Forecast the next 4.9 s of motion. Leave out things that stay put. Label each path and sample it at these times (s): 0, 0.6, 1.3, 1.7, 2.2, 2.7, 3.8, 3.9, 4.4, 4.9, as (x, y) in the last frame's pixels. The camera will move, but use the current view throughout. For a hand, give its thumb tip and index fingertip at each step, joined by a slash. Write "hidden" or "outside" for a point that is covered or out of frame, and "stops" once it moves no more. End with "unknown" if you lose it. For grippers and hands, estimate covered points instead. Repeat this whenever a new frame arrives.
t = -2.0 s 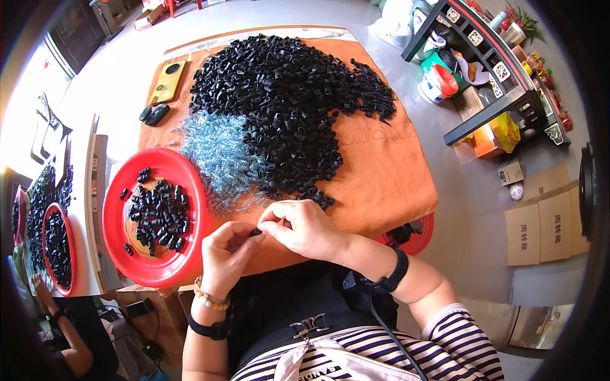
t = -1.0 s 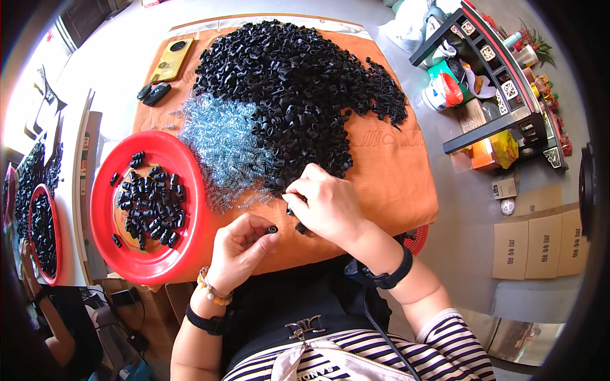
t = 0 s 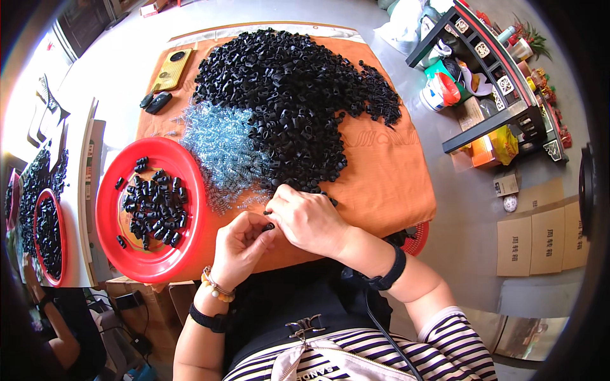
small black plastic shell: (269, 227) (272, 227) (272, 230) (269, 228) (266, 223) (261, 217) stops
left hand: (273, 231)/(269, 225) (275, 232)/(272, 223) (277, 235)/(271, 228) (271, 234)/(268, 227) (271, 227)/(267, 220) (264, 224)/(259, 219) (262, 225)/(268, 231) (261, 228)/(267, 233) (265, 227)/(270, 230) (266, 226)/(271, 227)
right hand: (278, 216)/(274, 211) (286, 225)/(281, 217) (287, 224)/(289, 223) (280, 225)/(280, 217) (278, 226)/(281, 223) (270, 231)/(267, 215) (265, 232)/(263, 220) (264, 233)/(262, 221) (263, 230)/(263, 212) (265, 230)/(255, 202)

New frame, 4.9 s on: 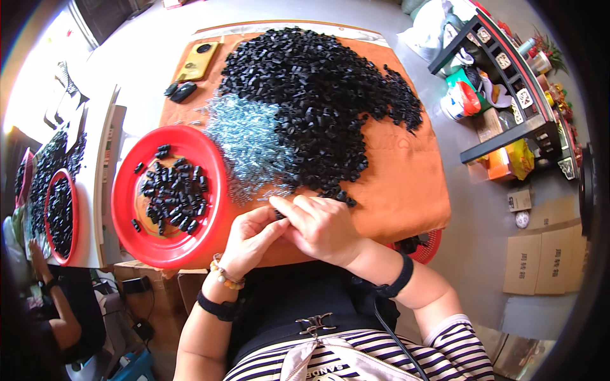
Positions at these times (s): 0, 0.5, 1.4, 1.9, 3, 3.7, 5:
small black plastic shell: (279, 215) (199, 198) hidden hidden hidden hidden hidden
small black plastic shell: hidden hidden hidden (289, 214) (277, 220) (276, 219) (272, 219)
left hand: (284, 221)/(289, 223) (187, 200)/(211, 199) (291, 217)/(295, 208) (291, 218)/(291, 207) (285, 229)/(276, 218) (280, 226)/(277, 213) (277, 225)/(275, 213)
right hand: (283, 224)/(275, 196) (316, 207)/(312, 192) unknown

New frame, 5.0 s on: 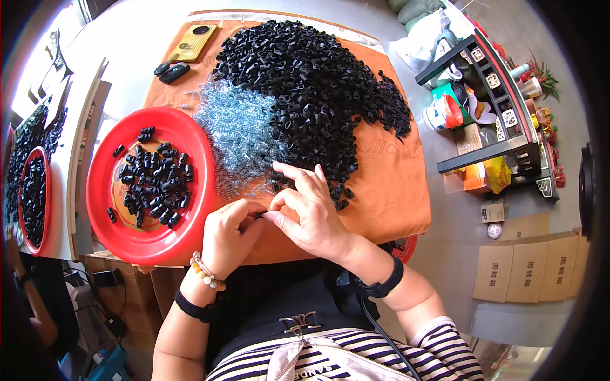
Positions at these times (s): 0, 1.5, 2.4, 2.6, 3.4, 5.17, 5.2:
right hand: (269, 217)/(278, 208) (285, 190)/(284, 190) (279, 209)/(282, 206) (280, 211)/(286, 208) (280, 204)/(278, 202) (292, 212)/(291, 213) (292, 214)/(290, 211)

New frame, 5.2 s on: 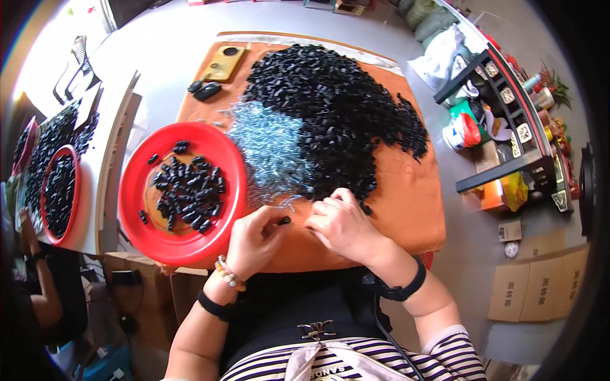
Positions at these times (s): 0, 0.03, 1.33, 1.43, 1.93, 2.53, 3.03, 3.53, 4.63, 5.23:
small black plastic shell: (284, 221) (285, 220) (287, 223) (287, 224) (286, 224) (286, 223) (289, 229) hidden (294, 230) (294, 232)
left hand: (287, 226)/(284, 216) (288, 226)/(285, 215) (290, 230)/(286, 220) (290, 231)/(286, 221) (290, 231)/(286, 221) (286, 229)/(284, 223) (287, 222)/(289, 226) stops
right hand: (314, 226)/(314, 226) (314, 227)/(313, 225) (302, 220)/(297, 212) (300, 221)/(295, 214) (296, 222)/(291, 214) (293, 224)/(289, 214) (295, 224)/(291, 213) (295, 223)/(290, 212) (287, 243)/(289, 216) (286, 247)/(290, 219)

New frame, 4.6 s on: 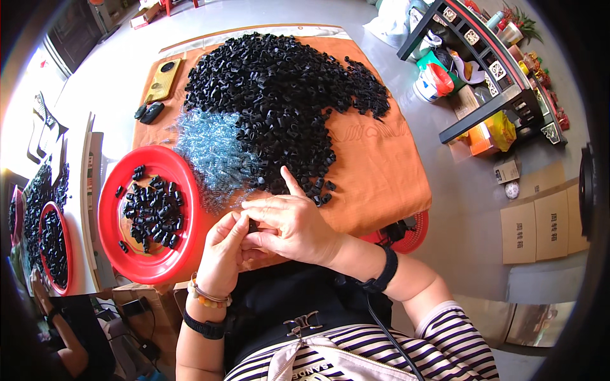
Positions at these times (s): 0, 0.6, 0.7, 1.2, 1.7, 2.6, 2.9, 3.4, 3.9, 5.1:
small black plastic shell: hidden hidden hidden hidden hidden (314, 188) (255, 226) (255, 228) (254, 230) (245, 232)
left hand: (241, 218)/(254, 221) (237, 222)/(251, 222) (240, 223)/(254, 223) (252, 229)/(260, 228) (137, 215)/(160, 197) (262, 231)/(258, 224) (261, 229)/(257, 220) (258, 230)/(258, 221) (263, 234)/(254, 227) (249, 237)/(247, 226)
right hand: (249, 241)/(245, 213) (248, 244)/(246, 215) (250, 242)/(250, 219) (252, 235)/(240, 202) (327, 173)/(329, 170) (314, 193)/(315, 186) (266, 230)/(262, 223) (256, 209)/(257, 206) (266, 211)/(269, 211) (255, 229)/(261, 229)

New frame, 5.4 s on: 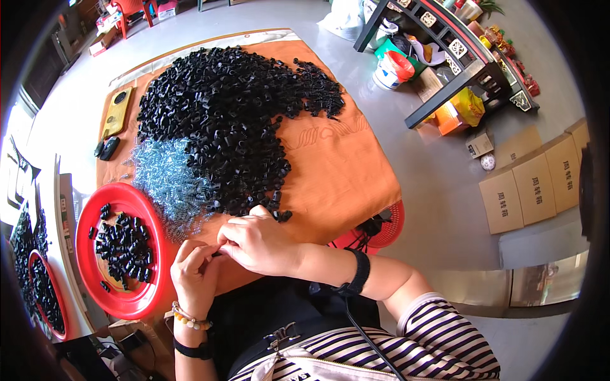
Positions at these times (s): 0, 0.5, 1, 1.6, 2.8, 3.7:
left hand: (221, 258)/(216, 250) (228, 253)/(220, 245) (229, 251)/(220, 245) (224, 248)/(216, 241) (234, 255)/(225, 244) (229, 251)/(222, 243)
right hand: (224, 248)/(226, 244) (248, 211)/(262, 213) (284, 178)/(289, 179) (286, 186)/(286, 183) (232, 248)/(230, 242) (231, 245)/(228, 238)

